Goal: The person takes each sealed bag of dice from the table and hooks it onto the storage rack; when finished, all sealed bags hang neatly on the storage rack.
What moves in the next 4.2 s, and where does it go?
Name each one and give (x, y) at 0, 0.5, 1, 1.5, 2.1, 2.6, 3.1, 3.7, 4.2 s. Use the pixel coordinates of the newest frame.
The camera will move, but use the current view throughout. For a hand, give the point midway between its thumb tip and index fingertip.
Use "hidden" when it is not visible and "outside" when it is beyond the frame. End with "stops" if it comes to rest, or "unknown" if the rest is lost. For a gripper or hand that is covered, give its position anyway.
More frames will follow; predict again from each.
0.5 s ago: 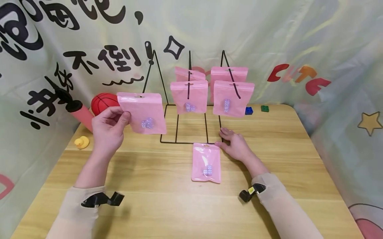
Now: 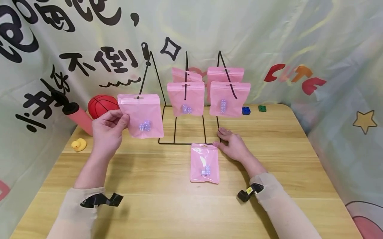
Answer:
pink sealed bag of dice: (142, 116) (146, 110) (150, 94) (152, 85) (152, 82) stops
left hand: (131, 114) (134, 108) (139, 92) (141, 84) (134, 91) (151, 121) (180, 147) (197, 159) (196, 158)

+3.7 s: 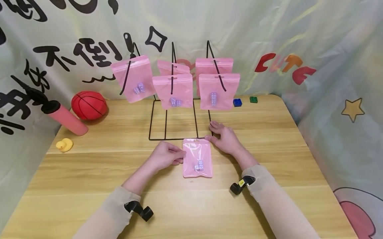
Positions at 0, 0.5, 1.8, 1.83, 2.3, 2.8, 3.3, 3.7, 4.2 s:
pink sealed bag of dice: (197, 158) (198, 158) (171, 142) (169, 141) (140, 126) (129, 116) (131, 109) (134, 103) (136, 96)
left hand: (188, 155) (188, 154) (158, 141) (156, 140) (126, 126) (115, 116) (117, 110) (121, 102) (123, 95)

